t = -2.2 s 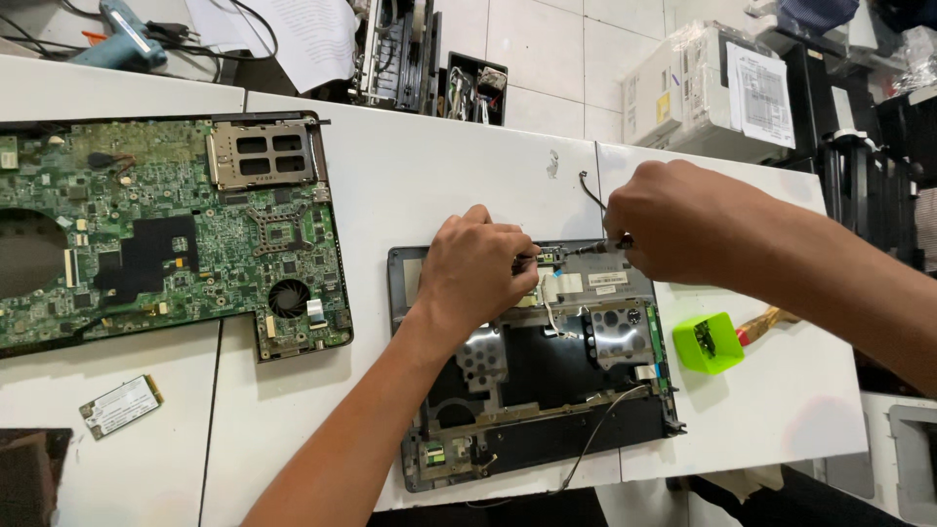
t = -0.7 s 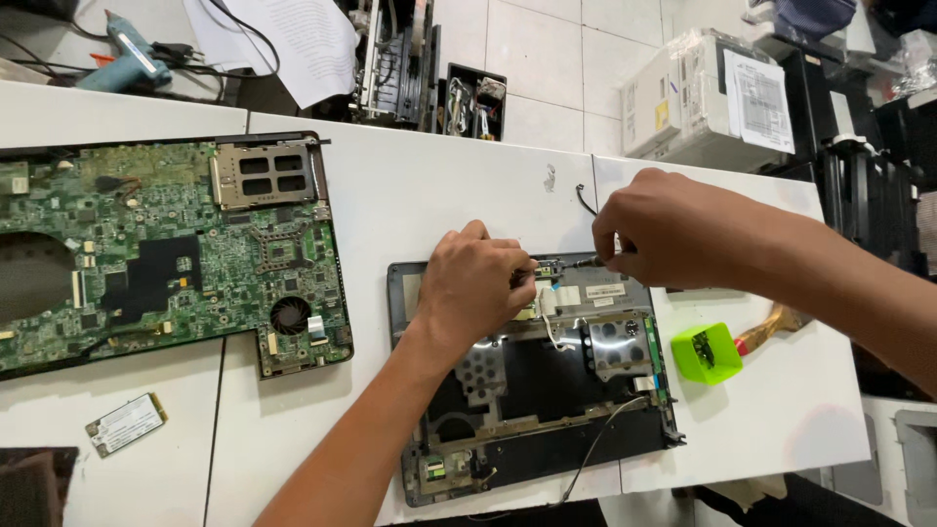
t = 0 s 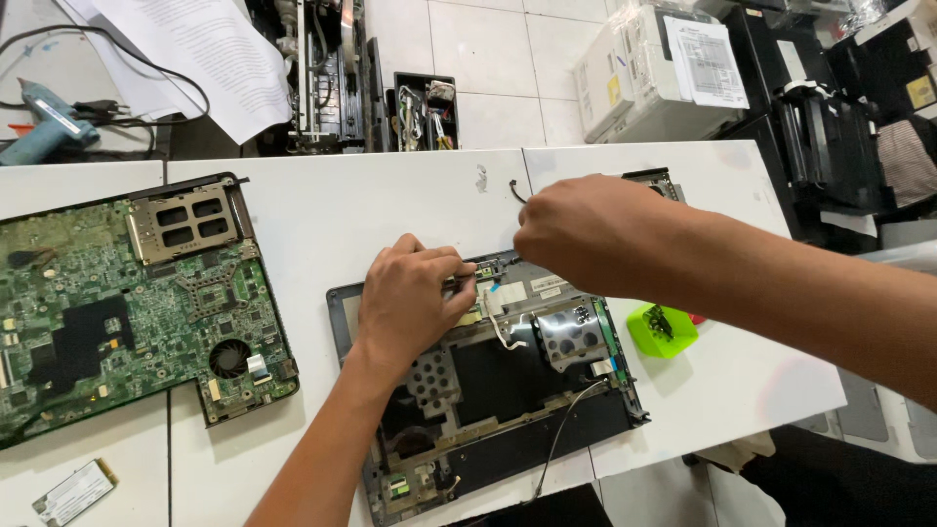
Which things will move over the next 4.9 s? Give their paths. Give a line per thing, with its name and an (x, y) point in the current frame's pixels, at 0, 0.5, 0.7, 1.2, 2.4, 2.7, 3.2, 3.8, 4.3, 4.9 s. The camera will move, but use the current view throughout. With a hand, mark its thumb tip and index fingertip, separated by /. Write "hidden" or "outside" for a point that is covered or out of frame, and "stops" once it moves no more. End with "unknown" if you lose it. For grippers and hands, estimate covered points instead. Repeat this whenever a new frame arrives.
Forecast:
black and silver precision screwdriver: (514, 259) (521, 259) (519, 261) (522, 260) (532, 251) (532, 252) (507, 263) (534, 248) (508, 259) (505, 260)
right hand: (558, 252)/(568, 258) (541, 242)/(546, 244) (542, 242)/(544, 237) (545, 247)/(550, 239) (561, 244)/(544, 240) (553, 253)/(564, 255) (547, 247)/(543, 249) (536, 250)/(567, 251) (536, 256)/(545, 260) (545, 251)/(546, 252)

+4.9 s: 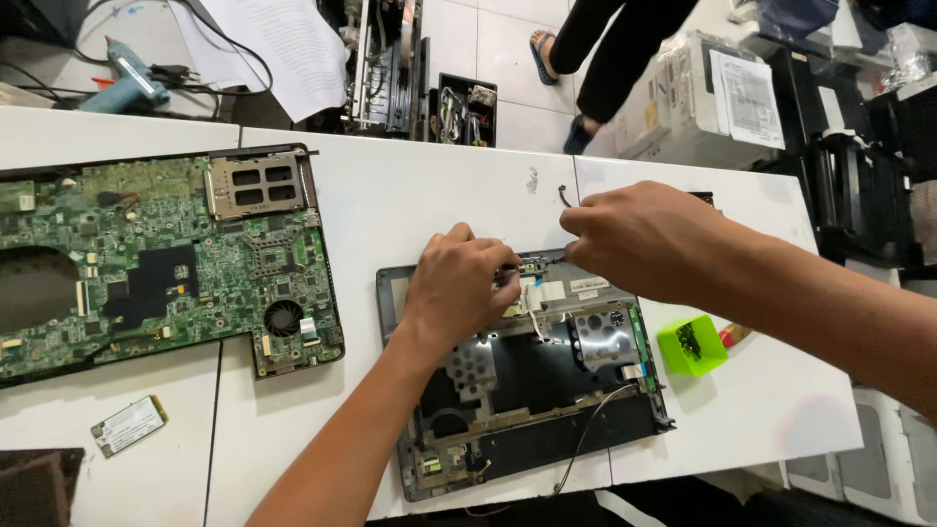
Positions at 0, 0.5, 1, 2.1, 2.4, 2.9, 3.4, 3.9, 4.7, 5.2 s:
black and silver precision screwdriver: (559, 259) (603, 250) (740, 234) (690, 342) (686, 339) (675, 340) (720, 311) (545, 202) (556, 215) (539, 231)
left hand: (516, 272)/(510, 268) (481, 238)/(505, 216) (487, 245)/(504, 223) (519, 285)/(518, 266) (519, 284)/(518, 265) (522, 286)/(522, 267) (500, 238)/(503, 233) (520, 236)/(519, 231) (499, 222)/(499, 224) (443, 210)/(449, 204)
right hand: (600, 254)/(601, 256) (601, 244)/(618, 252) (716, 256)/(721, 252) (695, 358)/(692, 346) (686, 357)/(697, 351) (678, 354)/(686, 351) (706, 326)/(717, 328) (514, 240)/(514, 235) (535, 233)/(517, 229) (548, 237)/(528, 222)

